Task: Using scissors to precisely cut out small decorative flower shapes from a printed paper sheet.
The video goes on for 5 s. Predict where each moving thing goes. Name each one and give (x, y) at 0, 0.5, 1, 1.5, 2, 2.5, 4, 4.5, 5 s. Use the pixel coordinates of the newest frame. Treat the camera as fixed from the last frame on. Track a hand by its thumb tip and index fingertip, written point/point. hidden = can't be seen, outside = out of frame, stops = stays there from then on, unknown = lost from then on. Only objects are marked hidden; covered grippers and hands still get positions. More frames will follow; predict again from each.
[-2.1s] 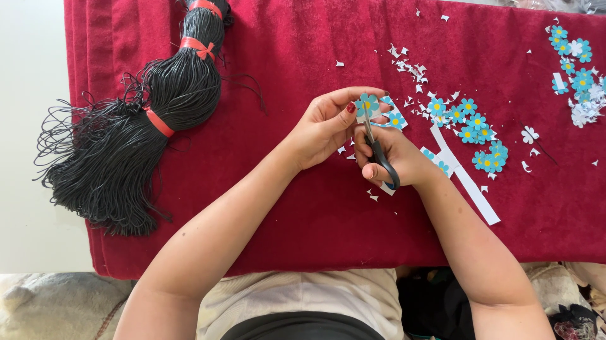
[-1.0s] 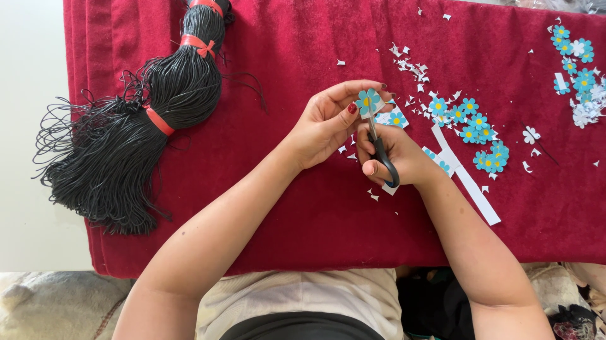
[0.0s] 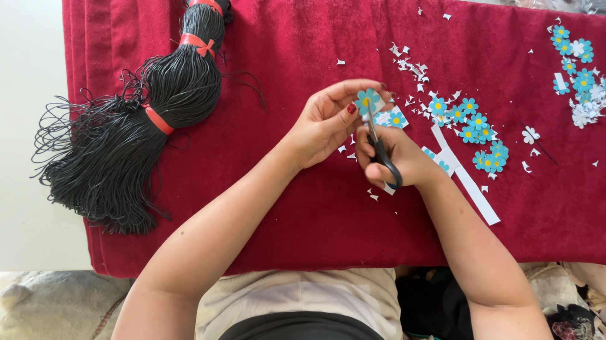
black-handled scissors: (378, 146) (383, 140) (384, 133) (381, 138) stops
blue paper flower: (368, 102) (362, 91) (349, 95) (338, 91) (367, 103) (369, 109) (373, 112) (370, 112) (368, 111)
left hand: (360, 106)/(379, 83) (356, 97)/(369, 67) (334, 78)/(362, 69) (347, 87)/(349, 78) (365, 98)/(366, 85) (364, 103)/(360, 83) (371, 113)/(365, 87) (363, 109)/(358, 85) (361, 105)/(355, 82)
right hand: (364, 176)/(371, 158) (380, 170)/(371, 150) (358, 145)/(369, 138) (362, 159)/(367, 144) (356, 160)/(365, 146) (366, 162)/(368, 145) (363, 158)/(374, 146) stops

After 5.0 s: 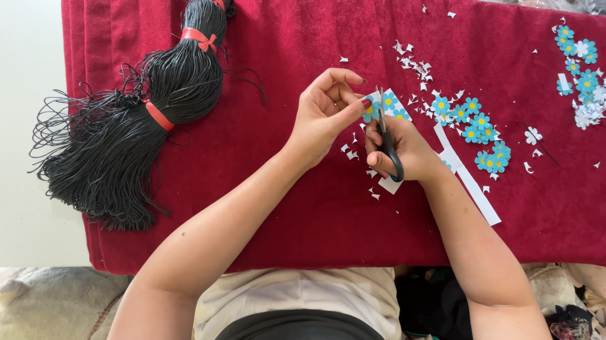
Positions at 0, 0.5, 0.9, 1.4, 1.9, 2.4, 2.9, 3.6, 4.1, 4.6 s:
left hand: (365, 102)/(358, 79) (365, 103)/(360, 73) (362, 96)/(354, 72) (363, 94)/(353, 78) (367, 111)/(376, 73) (362, 104)/(374, 75) (357, 100)/(378, 81) (361, 97)/(381, 83) (365, 102)/(385, 86) (364, 104)/(379, 76)
right hand: (364, 158)/(378, 147) (365, 156)/(379, 146) (364, 157)/(380, 145) (365, 156)/(382, 146) (377, 164)/(384, 150) (370, 166)/(384, 151) (364, 169)/(381, 153) (381, 175)/(376, 153) (385, 176)/(377, 154) (387, 177)/(378, 153)

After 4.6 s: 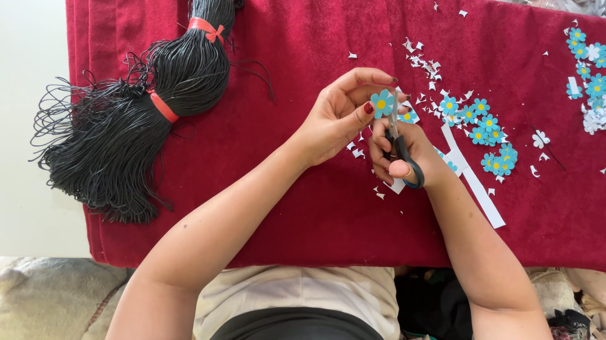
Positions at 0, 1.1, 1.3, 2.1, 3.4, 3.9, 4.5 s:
black-handled scissors: (398, 144) (395, 144) (394, 144) (391, 148) (383, 153) (426, 112) (409, 126)
blue paper flower: (383, 104) (381, 105) (381, 105) (377, 106) (366, 92) (383, 114) (371, 89)
left hand: (376, 102)/(392, 75) (375, 101)/(391, 79) (374, 100)/(391, 82) (371, 98)/(395, 93) (351, 75)/(380, 73) (379, 103)/(402, 100) (364, 83)/(383, 66)
right hand: (396, 177)/(385, 153) (383, 173)/(388, 153) (382, 171)/(387, 153) (373, 177)/(385, 160) (374, 192)/(377, 168) (395, 121)/(412, 115) (402, 138)/(396, 132)

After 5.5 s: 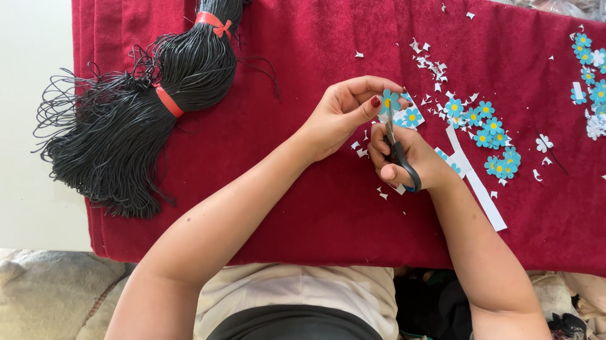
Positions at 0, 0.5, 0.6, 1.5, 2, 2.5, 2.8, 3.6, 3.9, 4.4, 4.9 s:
black-handled scissors: (395, 148) (394, 149) (394, 149) (395, 147) (395, 146) (396, 148) (396, 141) (399, 139) (398, 140) (402, 139) (403, 139)
blue paper flower: (389, 102) (389, 102) (389, 102) (389, 100) (389, 100) (387, 97) (380, 84) (387, 107) (389, 107) (393, 112) (394, 114)
left hand: (384, 99)/(403, 85) (384, 98)/(402, 86) (385, 98)/(403, 85) (383, 101)/(399, 82) (383, 100)/(399, 81) (382, 99)/(398, 78) (373, 91)/(381, 71) (391, 102)/(381, 88) (384, 100)/(375, 90) (391, 112)/(382, 99) (392, 114)/(383, 100)
right hand: (381, 174)/(386, 155) (374, 171)/(386, 157) (374, 171)/(386, 157) (372, 168)/(386, 157) (373, 168)/(386, 157) (384, 176)/(388, 157) (385, 166)/(390, 148) (381, 158)/(386, 141) (377, 161)/(385, 144) (382, 161)/(388, 143) (381, 159)/(391, 144)

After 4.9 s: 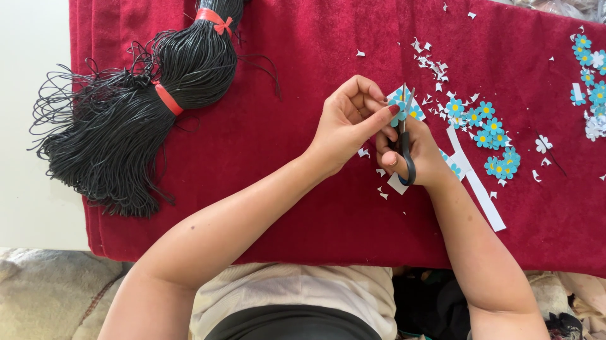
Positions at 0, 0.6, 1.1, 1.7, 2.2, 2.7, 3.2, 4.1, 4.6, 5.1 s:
blue paper flower: (397, 112) (397, 113) (396, 111) (389, 109) (392, 104) (389, 101) stops
left hand: (395, 112)/(385, 98) (397, 111)/(385, 97) (395, 111)/(383, 94) (389, 105)/(377, 87) (388, 106)/(380, 83) (384, 99)/(372, 81) (383, 97)/(370, 78) (382, 102)/(370, 84) (383, 100)/(368, 90) (389, 104)/(374, 95)

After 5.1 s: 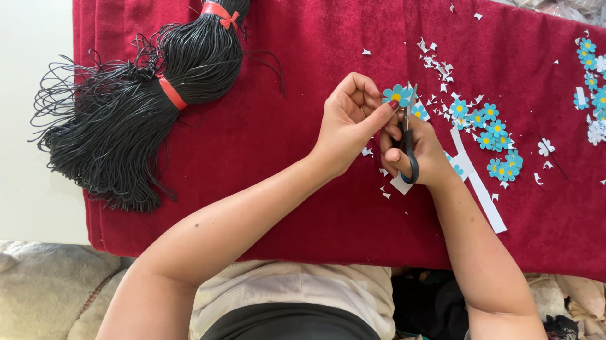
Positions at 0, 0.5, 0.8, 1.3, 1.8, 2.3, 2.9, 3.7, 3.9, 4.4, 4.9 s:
left hand: (397, 104)/(381, 94) (395, 102)/(379, 92) (388, 97)/(373, 86) (393, 98)/(379, 80) (395, 101)/(379, 84) (394, 101)/(379, 84) (392, 99)/(380, 79) (391, 95)/(378, 77) (391, 95)/(378, 78) (396, 93)/(401, 60) (391, 101)/(405, 77)
right hand: (387, 155)/(396, 143) (383, 154)/(396, 143) (378, 158)/(395, 145) (380, 158)/(395, 145) (381, 159)/(396, 149) (380, 159)/(398, 149) (378, 161)/(395, 151) (378, 161)/(397, 151) (377, 161)/(398, 150) (386, 158)/(397, 150) (397, 166)/(395, 155)

